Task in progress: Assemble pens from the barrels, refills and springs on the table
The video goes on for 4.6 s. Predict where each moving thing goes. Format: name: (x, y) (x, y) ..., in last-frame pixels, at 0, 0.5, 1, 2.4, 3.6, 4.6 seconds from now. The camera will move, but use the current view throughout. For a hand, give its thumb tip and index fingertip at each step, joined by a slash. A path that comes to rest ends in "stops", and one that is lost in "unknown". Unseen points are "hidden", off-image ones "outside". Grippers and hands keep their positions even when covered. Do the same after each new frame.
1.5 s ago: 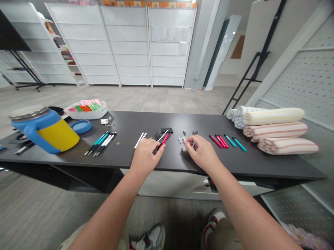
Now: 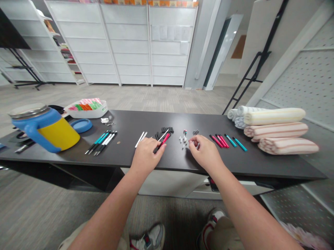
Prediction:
right hand: (191, 143)/(191, 144) (184, 147)/(188, 150) (184, 146)/(187, 142) (184, 138)/(183, 139) (181, 141)/(180, 142) (188, 139)/(188, 140)

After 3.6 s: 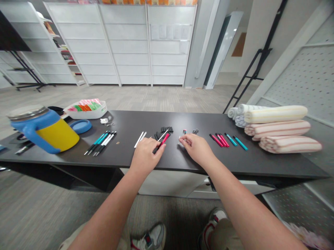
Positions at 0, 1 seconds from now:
right hand: (181, 141)/(180, 142) (188, 139)/(187, 140)

